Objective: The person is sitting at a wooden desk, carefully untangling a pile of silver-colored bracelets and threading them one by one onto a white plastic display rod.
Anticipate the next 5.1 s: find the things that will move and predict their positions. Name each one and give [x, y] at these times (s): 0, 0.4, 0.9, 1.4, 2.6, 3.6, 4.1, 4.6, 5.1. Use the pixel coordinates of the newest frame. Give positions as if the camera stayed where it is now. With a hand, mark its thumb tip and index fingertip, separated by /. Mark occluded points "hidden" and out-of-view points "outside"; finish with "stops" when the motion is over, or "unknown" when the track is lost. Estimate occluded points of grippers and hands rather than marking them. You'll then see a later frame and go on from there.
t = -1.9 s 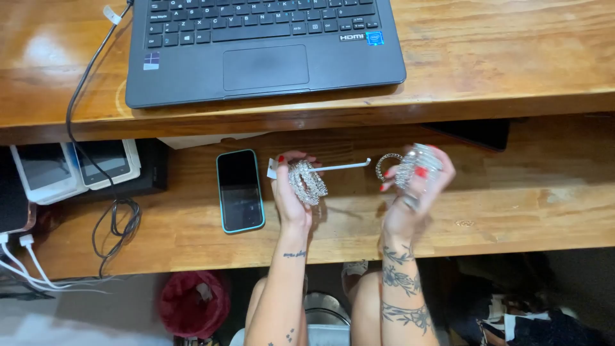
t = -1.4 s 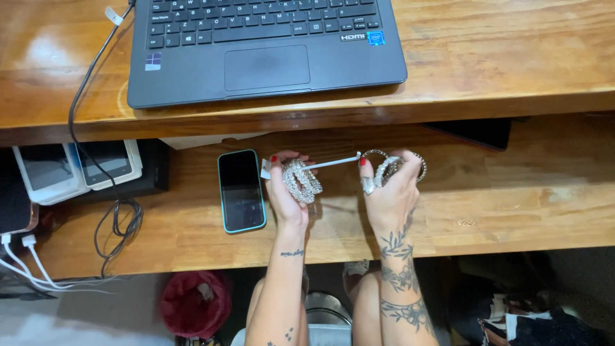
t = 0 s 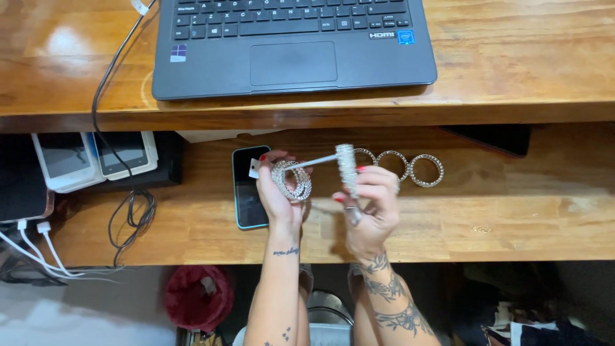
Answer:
white display rod: [303, 163] [275, 160] [296, 162] [312, 166] [351, 172] [310, 164] [289, 165] [309, 166] [308, 167]
silver rhinestone bracelet: [346, 171] [322, 171] [325, 167] [325, 167] [325, 167] [325, 167] [366, 155] [291, 177] [291, 177]
silver rhinestone bracelet: [297, 182] [277, 181] [290, 177] [383, 167] [462, 183] stops
silver rhinestone bracelet: [285, 180] [266, 178] [277, 179] [290, 180] [411, 186] [399, 193] stops
left hand: [266, 156]/[285, 154] [239, 163]/[258, 156] [259, 159]/[278, 156] [266, 157]/[286, 153] [312, 160]/[335, 151] [266, 154]/[284, 149] [243, 158]/[264, 153] [263, 157]/[284, 141] [262, 155]/[283, 142]
right hand: [335, 190]/[349, 189] [318, 184]/[319, 178] [285, 201]/[283, 193] [403, 178]/[402, 173] [406, 172]/[406, 154] [325, 191]/[327, 172] [363, 168]/[367, 163] [355, 172]/[358, 159] [361, 184]/[359, 180]

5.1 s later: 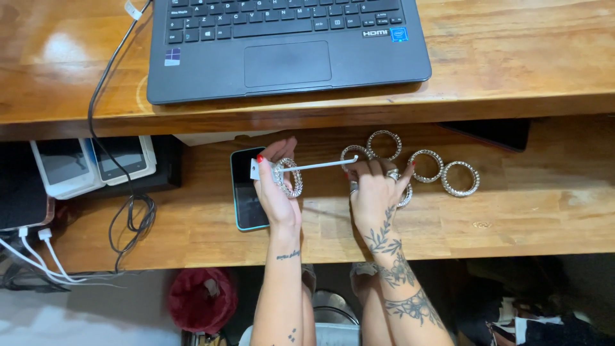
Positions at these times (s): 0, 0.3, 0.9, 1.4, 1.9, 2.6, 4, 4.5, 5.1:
white display rod: [306, 167] [304, 164] [309, 168] [307, 165] [302, 165] [318, 169] [324, 168] stops
silver rhinestone bracelet: [356, 160] [379, 153] [299, 181] [294, 180] hidden hidden hidden hidden hidden
silver rhinestone bracelet: [384, 145] [384, 145] [372, 154] [343, 158] [302, 176] hidden hidden hidden hidden
silver rhinestone bracelet: [426, 165] [426, 165] [426, 165] [426, 165] [426, 165] [426, 165] [334, 175] [330, 176] hidden
silver rhinestone bracelet: [460, 179] [460, 179] [460, 179] [460, 179] [460, 179] [460, 179] [460, 179] [439, 169] [341, 182]
silver rhinestone bracelet: [397, 192] [397, 192] [397, 192] [397, 192] [387, 188] [319, 176] hidden hidden hidden
left hand: [259, 157]/[280, 142] [256, 157]/[275, 145] [260, 160]/[283, 149] [257, 157]/[281, 149] [253, 161]/[278, 151] [267, 159]/[292, 150] [275, 157]/[299, 153] [275, 154]/[298, 150] [278, 157]/[303, 154]
right hand: [360, 183]/[358, 179] [374, 168]/[378, 163] [368, 175]/[367, 166] [349, 176]/[353, 172] [365, 191]/[375, 174] [367, 189]/[378, 173] [363, 190]/[381, 175] [412, 183]/[406, 162] [347, 206]/[360, 191]

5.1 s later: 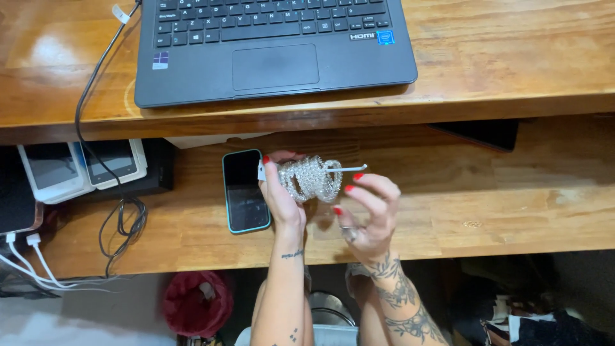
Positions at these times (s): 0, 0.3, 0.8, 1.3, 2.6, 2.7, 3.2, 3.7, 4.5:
white display rod: [317, 170] [318, 171] [331, 174] [323, 173] [324, 172] [324, 173] [317, 171] [321, 170] [314, 172]
silver rhinestone bracelet: hidden hidden hidden hidden [336, 185] [343, 185] [398, 163] [378, 167] [378, 167]
silver rhinestone bracelet: [330, 181] [332, 181] [344, 182] [342, 182] [414, 160] stops
silver rhinestone bracelet: hidden hidden hidden hidden hidden hidden [321, 176] [324, 177] [377, 178]
left hand: [268, 157]/[293, 154] [266, 157]/[293, 153] [281, 156]/[309, 155] [275, 156]/[302, 154] [277, 155]/[305, 152] [277, 156]/[306, 152] [269, 157]/[297, 154] [275, 153]/[302, 147] [267, 155]/[293, 154]
right hand: [336, 204]/[348, 189] [351, 192]/[375, 144] [329, 193]/[342, 150] [319, 198]/[344, 153] [318, 198]/[338, 154] [323, 192]/[334, 156] [410, 157]/[413, 138] [346, 181]/[352, 144] [387, 170]/[384, 181]

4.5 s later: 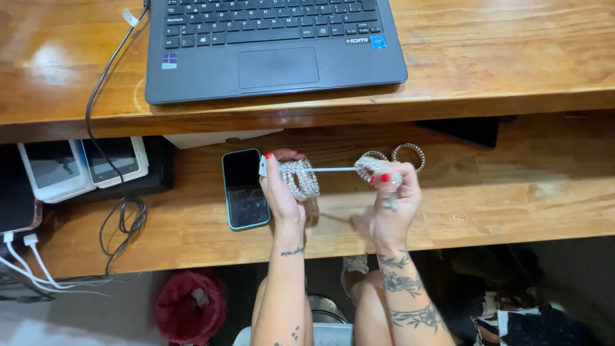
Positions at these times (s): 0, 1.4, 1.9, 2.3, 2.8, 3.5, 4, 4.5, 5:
white display rod: [313, 170] [292, 171] [311, 167] [320, 167] [330, 171] [308, 164] [316, 168] [267, 164] [273, 165]
silver rhinestone bracelet: hidden [284, 185] [305, 182] [315, 180] [349, 173] [361, 194] stops
silver rhinestone bracelet: [305, 180] [355, 175] [391, 181] [398, 182] stops
silver rhinestone bracelet: hidden [273, 182] [292, 178] [301, 177] [315, 181] [301, 178] [318, 173] [326, 169] [318, 190]
silver rhinestone bracelet: [375, 172] [338, 163] stops
left hand: [268, 155]/[293, 154] [247, 159]/[271, 156] [269, 154]/[292, 151] [283, 152]/[307, 150] [291, 151]/[316, 152] [268, 153]/[290, 149] [277, 154]/[291, 149] [224, 164]/[244, 156] [230, 161]/[252, 155]
right hand: [384, 166]/[380, 177] [331, 194]/[341, 191] [374, 186]/[386, 178] [317, 201]/[312, 195] [341, 192]/[341, 190] [340, 191]/[342, 173] [323, 194]/[321, 191] [332, 184]/[331, 179] [317, 207]/[326, 194]

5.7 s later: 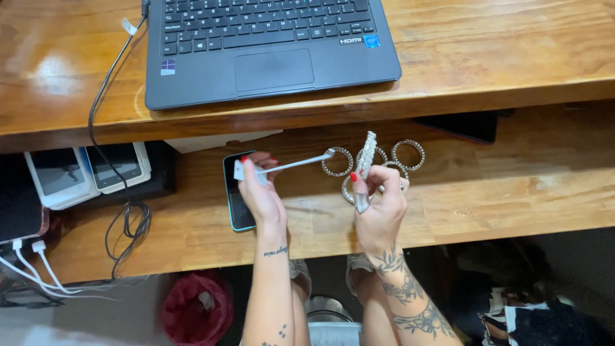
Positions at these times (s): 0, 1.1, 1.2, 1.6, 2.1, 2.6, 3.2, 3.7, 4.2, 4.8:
white display rod: [286, 166] [293, 167] [297, 168] [295, 167] [306, 167] [313, 170] [322, 170] stops
silver rhinestone bracelet: [357, 188] [357, 188] [357, 188] [367, 190] [369, 161] [313, 177] hidden hidden hidden hidden
silver rhinestone bracelet: [394, 177] [394, 177] [394, 177] [394, 177] [394, 177] [397, 174] [368, 167] [322, 183] [317, 180] hidden
silver rhinestone bracelet: [372, 161] [372, 161] [372, 161] [372, 161] [372, 161] [372, 161] [367, 161] [364, 161] [366, 154] [328, 175]
silver rhinestone bracelet: [366, 157] [280, 182] [284, 180] [281, 179] [282, 178] hidden hidden hidden hidden hidden
silver rhinestone bracelet: [407, 155] [407, 155] [407, 155] [407, 155] [407, 155] [407, 155] [407, 155] [407, 155] [407, 155] [391, 158]
silver rhinestone bracelet: [336, 161] [362, 155] [316, 171] [292, 176] [293, 177] hidden hidden hidden hidden hidden
left hand: [245, 159]/[262, 154] [252, 158]/[274, 151] [257, 157]/[279, 150] [256, 159]/[278, 152] [261, 157]/[284, 152] [271, 157]/[298, 153] [278, 156]/[303, 152] [276, 156]/[301, 153] stops
right hand: [356, 173]/[363, 177] [342, 175]/[353, 171] [318, 192]/[330, 179] [350, 190]/[359, 177] [347, 186]/[368, 180] [376, 183]/[382, 163] [337, 191]/[354, 178] [361, 181]/[365, 164] [361, 175]/[373, 168] [381, 167]/[382, 164]

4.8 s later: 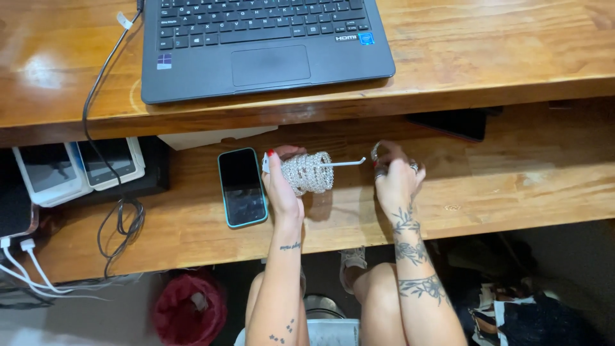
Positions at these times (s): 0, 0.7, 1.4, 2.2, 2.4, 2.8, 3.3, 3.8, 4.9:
silver rhinestone bracelet: [324, 171] hidden hidden [323, 170] [322, 169] [320, 168] [324, 170] [403, 149] [348, 149]
silver rhinestone bracelet: [385, 155] [323, 167] [325, 169] [382, 158] [393, 153] [379, 152] [384, 148] stops
right hand: [375, 164]/[376, 161] [363, 172]/[388, 143] [307, 198]/[327, 151] [372, 170]/[396, 140] [392, 155]/[402, 137] [368, 165]/[390, 134] [315, 186]/[332, 145] [380, 157]/[425, 138] [312, 189]/[337, 141]

